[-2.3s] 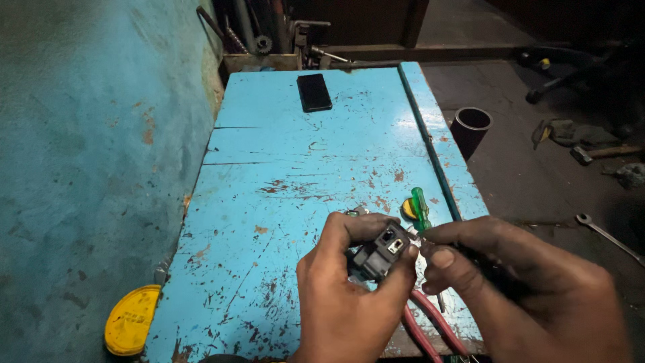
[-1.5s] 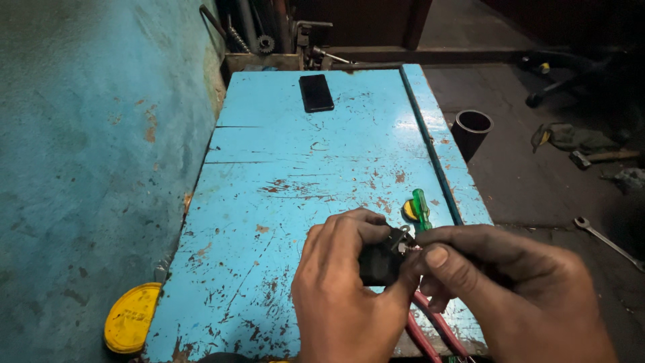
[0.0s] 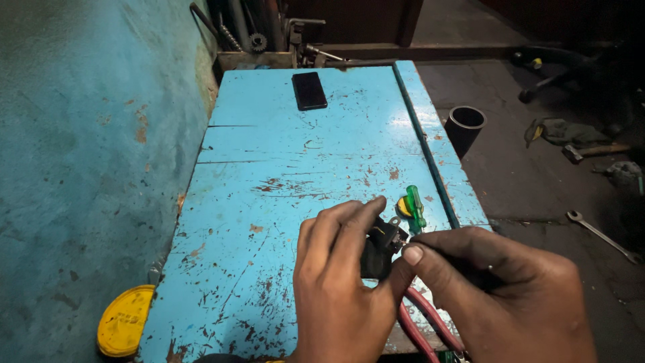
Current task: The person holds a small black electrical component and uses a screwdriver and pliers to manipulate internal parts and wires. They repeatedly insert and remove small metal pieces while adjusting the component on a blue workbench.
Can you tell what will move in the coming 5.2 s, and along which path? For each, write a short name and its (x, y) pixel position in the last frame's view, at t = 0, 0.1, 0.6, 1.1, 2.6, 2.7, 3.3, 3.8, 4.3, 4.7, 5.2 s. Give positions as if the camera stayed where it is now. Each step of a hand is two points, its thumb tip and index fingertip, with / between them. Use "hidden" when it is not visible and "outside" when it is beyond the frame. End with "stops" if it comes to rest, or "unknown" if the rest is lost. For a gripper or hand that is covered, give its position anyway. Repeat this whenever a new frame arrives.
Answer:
small black electrical switch housing: (381, 249) (382, 249) (397, 244) (393, 243) (363, 260) (360, 258) (356, 252) (392, 244) (410, 261) (411, 261) (408, 257)
small dark part with metal terminal: (405, 243) (406, 244) (417, 248) hidden (413, 249) (414, 250) (417, 255) (440, 245) (439, 247) (438, 247) (433, 250)
left hand: (415, 256)/(379, 201) (414, 257)/(380, 202) (398, 255)/(395, 204) (391, 247)/(384, 203) (401, 255)/(394, 226) (402, 254)/(394, 225) (400, 254)/(393, 234) (425, 274)/(390, 180) (452, 298)/(405, 206) (452, 294)/(407, 207) (449, 281)/(407, 202)
right hand: (429, 263)/(430, 254) (422, 261)/(426, 253) (428, 265)/(432, 258) (419, 256)/(416, 245) (417, 267)/(415, 248) (416, 272)/(413, 248) (424, 270)/(427, 257) (455, 255)/(454, 252) (452, 257)/(455, 256) (454, 255)/(455, 255) (440, 260)/(448, 254)

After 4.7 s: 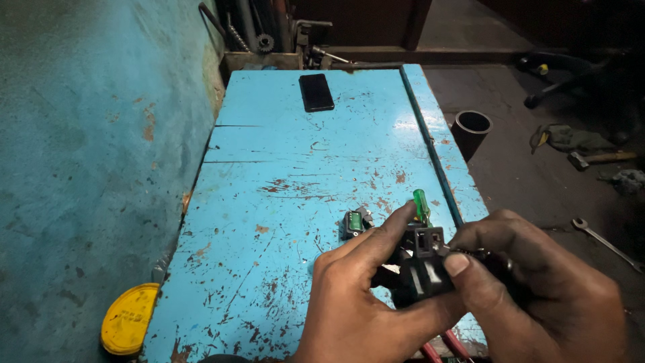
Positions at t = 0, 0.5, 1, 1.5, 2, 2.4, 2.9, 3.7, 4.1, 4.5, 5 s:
small dark part with metal terminal: (446, 249) (441, 252) (443, 255) (446, 254) (449, 255) (432, 251) (433, 252) (440, 254) (439, 252) (443, 252) hidden
left hand: (462, 295)/(416, 208) (459, 283)/(417, 203) (449, 279)/(418, 206) (414, 265)/(413, 202) (450, 287)/(410, 207) (442, 272)/(404, 201) (439, 271)/(411, 199) (443, 276)/(420, 204) (447, 276)/(420, 205) (448, 288)/(420, 209) (398, 282)/(407, 204)
right hand: (463, 257)/(464, 257) (449, 261)/(457, 256) (447, 270)/(458, 253) (441, 269)/(455, 250) (448, 265)/(471, 242) (437, 266)/(444, 246) (434, 269)/(445, 248) (444, 269)/(453, 253) (445, 268)/(453, 246) (450, 269)/(459, 244) (439, 265)/(439, 247)

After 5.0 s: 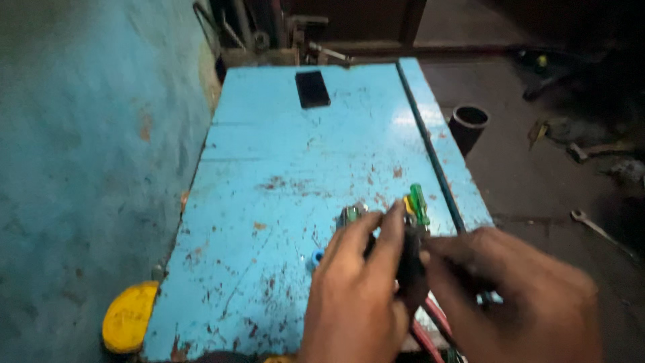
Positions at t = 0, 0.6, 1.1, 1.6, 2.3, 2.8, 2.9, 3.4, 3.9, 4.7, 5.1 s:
small black electrical switch housing: (410, 253) (334, 209) (341, 215) (338, 218) (362, 221) (371, 231) (371, 234) (325, 200) (300, 200) (307, 196) (312, 198)
green-handled screwdriver with yellow shaft: (421, 214) (421, 214) (415, 243) (429, 195) (479, 269) (475, 292) (485, 299) (349, 263) (334, 290) (317, 285) (336, 286)
left hand: (391, 282)/(398, 203) (371, 228)/(329, 166) (383, 236)/(339, 175) (380, 233)/(340, 184) (403, 242)/(372, 190) (407, 256)/(380, 198) (408, 261)/(380, 204) (357, 220)/(328, 175) (342, 208)/(301, 170) (342, 202)/(313, 166) (347, 206)/(321, 172)
right hand: (431, 264)/(431, 246) (388, 310)/(377, 295) (431, 262)/(458, 275) (428, 224)/(437, 231) (465, 273)/(458, 267) (464, 277)/(442, 277) (460, 264)/(451, 286) (413, 279)/(382, 276) (388, 325)/(379, 279) (382, 306)/(370, 263) (376, 316)/(362, 265)

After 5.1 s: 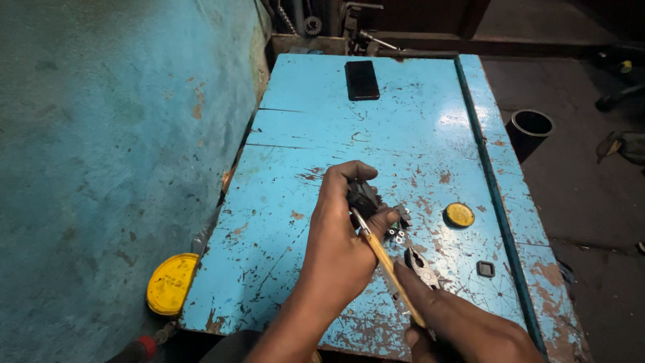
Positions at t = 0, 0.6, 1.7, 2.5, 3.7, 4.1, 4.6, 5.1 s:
small black electrical switch housing: (362, 200) (360, 211) (352, 206) (345, 204) (343, 203) (344, 202) (371, 213) (343, 205)
green-handled screwdriver with yellow shaft: (416, 317) (411, 314) (426, 327) (404, 326) (376, 291) (373, 289) (377, 275) (374, 290)
left hand: (398, 213)/(374, 175) (407, 204)/(382, 201) (407, 201)/(368, 190) (376, 185)/(350, 195) (372, 183)/(349, 195) (372, 184)/(351, 196) (397, 193)/(374, 211) (379, 187)/(353, 200)
right hand: (412, 327)/(403, 274) (416, 328)/(405, 274) (435, 323)/(426, 272) (400, 323)/(394, 275) (386, 321)/(383, 275) (382, 322)/(381, 275) (382, 323)/(383, 276) (379, 328)/(380, 281)

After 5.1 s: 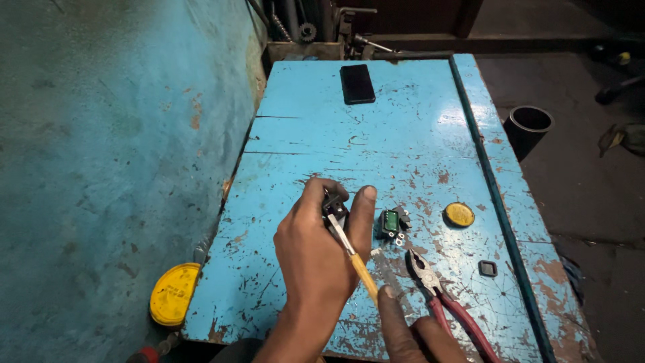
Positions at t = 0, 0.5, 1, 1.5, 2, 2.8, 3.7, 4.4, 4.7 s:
small black electrical switch housing: (335, 208) (340, 210) (350, 196) (339, 188) (336, 188) (343, 212) (357, 220) (358, 221) (368, 220)
green-handled screwdriver with yellow shaft: (373, 291) (377, 293) (482, 283) (485, 273) (408, 308) (418, 314) (398, 301) (396, 298) (411, 303)
left hand: (370, 189)/(345, 202) (370, 190)/(348, 202) (369, 205)/(361, 155) (354, 212)/(386, 167) (352, 200)/(361, 153) (379, 212)/(346, 177) (384, 222)/(365, 196) (381, 218)/(359, 192) (378, 221)/(369, 185)
right hand: (379, 330)/(378, 282) (381, 333)/(382, 288) (476, 287)/(498, 232) (467, 291)/(481, 239) (449, 306)/(457, 252) (443, 323)/(422, 301) (429, 348)/(410, 305) (426, 340)/(412, 310) (443, 351)/(419, 306)

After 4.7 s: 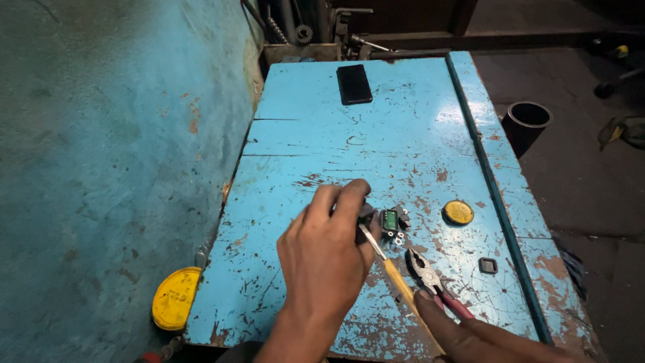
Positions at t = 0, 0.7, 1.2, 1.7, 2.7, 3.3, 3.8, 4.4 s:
small black electrical switch housing: (364, 221) (350, 223) (355, 222) (372, 230) (378, 225) (379, 219) (384, 223) (384, 228)
green-handled screwdriver with yellow shaft: (411, 302) (445, 282) (458, 265) (443, 250) (485, 319) stops
small dark part with metal terminal: hidden hidden hidden hidden (429, 204) (405, 209) (402, 214) (394, 215)
left hand: (374, 222)/(364, 187) (388, 217)/(362, 215) (395, 223)/(365, 207) (407, 242)/(373, 213) (410, 243)/(374, 185) (410, 232)/(384, 177) (420, 236)/(377, 180) (412, 241)/(377, 185)
right hand: (444, 349)/(419, 305) (457, 310)/(453, 264) (471, 293)/(463, 269) (439, 295)/(431, 271) (421, 211)/(421, 187) (414, 216)/(405, 195) (411, 227)/(404, 212) (405, 224)/(401, 212)

